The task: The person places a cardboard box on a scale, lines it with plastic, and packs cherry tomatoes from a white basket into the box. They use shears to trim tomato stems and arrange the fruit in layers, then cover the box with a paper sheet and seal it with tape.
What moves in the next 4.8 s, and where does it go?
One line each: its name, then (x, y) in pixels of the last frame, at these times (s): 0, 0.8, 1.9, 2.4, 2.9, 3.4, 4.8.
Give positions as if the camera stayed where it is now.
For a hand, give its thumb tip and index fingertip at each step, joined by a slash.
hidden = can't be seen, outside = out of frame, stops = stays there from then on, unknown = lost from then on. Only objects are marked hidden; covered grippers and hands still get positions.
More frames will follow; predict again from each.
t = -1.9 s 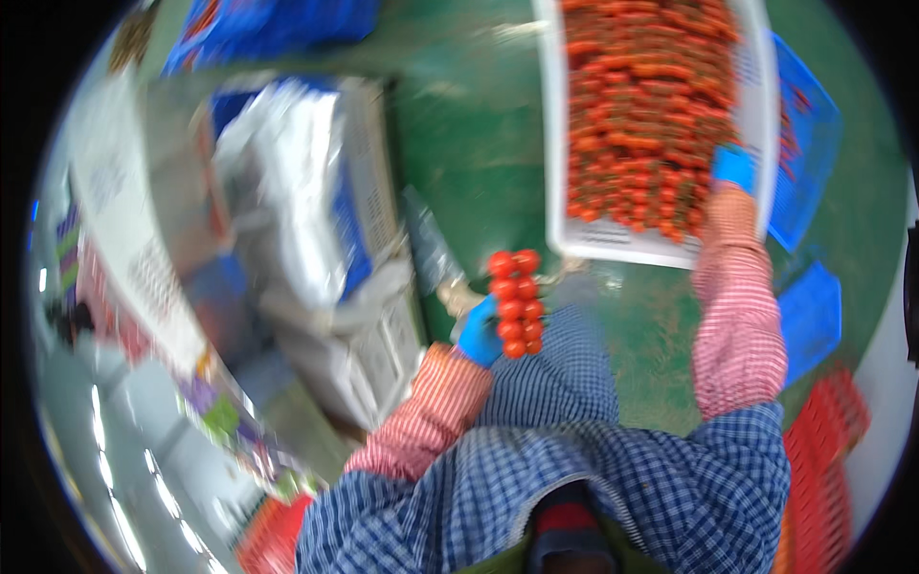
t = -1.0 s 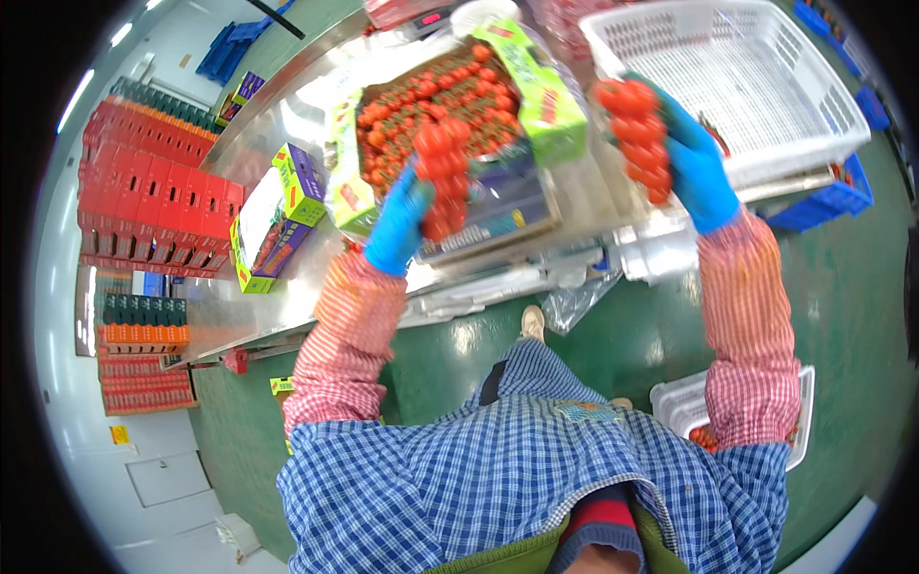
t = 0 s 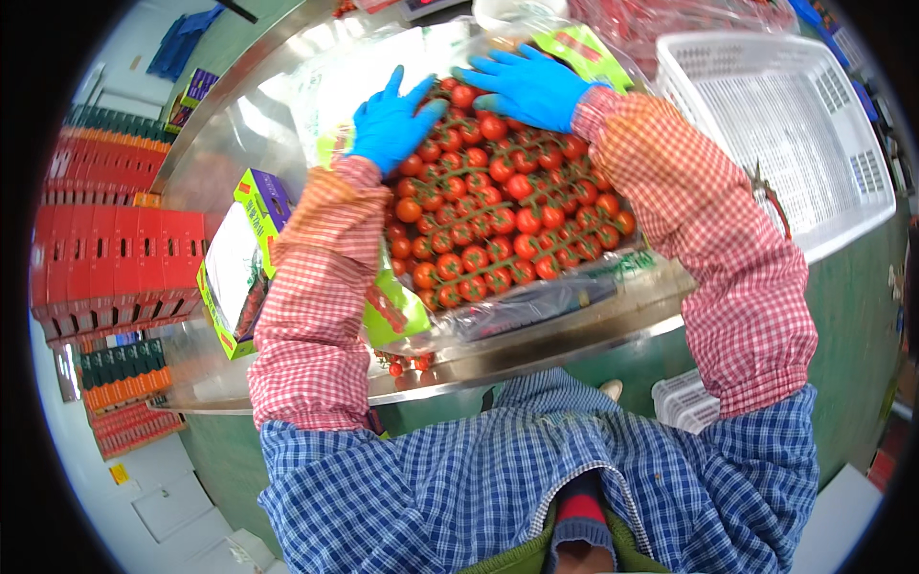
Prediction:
left hand: (435, 109)/(422, 79) (364, 399)/(365, 373) (454, 462)/(468, 450) (420, 446)/(424, 434) (468, 195)/(464, 142) (465, 216)/(451, 173) (455, 227)/(423, 191)
right hand: (487, 106)/(456, 74) (513, 299)/(535, 314) (590, 329)/(601, 316) (616, 451)/(609, 436) (498, 178)/(510, 120) (483, 200)/(514, 144) (467, 222)/(473, 165)

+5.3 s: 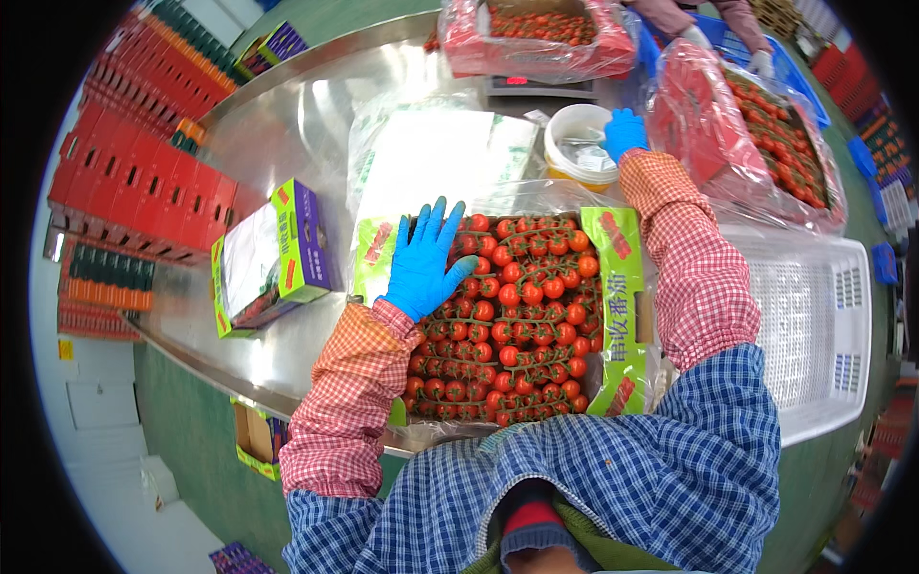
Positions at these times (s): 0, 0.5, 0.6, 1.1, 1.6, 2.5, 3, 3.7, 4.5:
small white sachet: hidden (608, 125) (578, 132) (528, 203) (579, 175) hidden hidden hidden hidden
white paper sheet: hidden hidden hidden hidden hidden (519, 256) (551, 265) (528, 315) (539, 274)
left hand: (474, 261)/(457, 207) (451, 371)/(417, 304) (454, 338)/(429, 279) (502, 304)/(476, 244) (448, 478)/(461, 463) (345, 364)/(337, 344) (515, 255)/(500, 214) (549, 284)/(514, 244) (492, 286)/(429, 278)
right hand: (605, 132)/(611, 126) (619, 123)/(622, 116) (609, 152)/(605, 145) (524, 251)/(536, 195) (492, 406)/(488, 394) (623, 211)/(626, 191) (685, 188)/(659, 191) (466, 186)/(468, 173) (434, 267)/(418, 238)

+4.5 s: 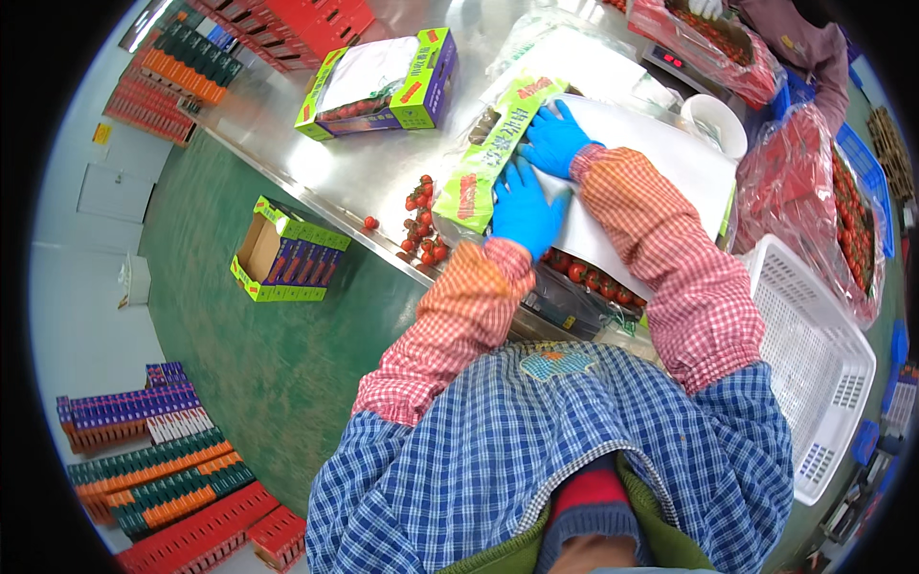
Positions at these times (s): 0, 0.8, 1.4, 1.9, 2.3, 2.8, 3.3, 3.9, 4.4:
white paper sheet: (617, 194) (606, 158) (619, 159) (619, 145) (619, 144) (622, 161) stops
large clear plastic liner bag: (592, 208) (592, 208) (592, 208) (592, 208) (592, 208) (619, 167) (631, 166) (615, 150) (607, 188)
left hand: (566, 191)/(512, 156) (655, 181)/(684, 173) (679, 188)/(706, 176) (686, 175)/(704, 161) (693, 177)/(704, 167) (642, 155)/(655, 82) (572, 85)/(584, 79) (421, 72)/(434, 73) (416, 181)/(426, 185)
right hand: (520, 154)/(518, 126) (619, 186)/(672, 174) (638, 194)/(694, 204) (626, 187)/(682, 190) (632, 192)/(685, 207) (680, 142)/(700, 130) (701, 181)/(703, 162) (748, 231)/(743, 225) (720, 314)/(718, 305)

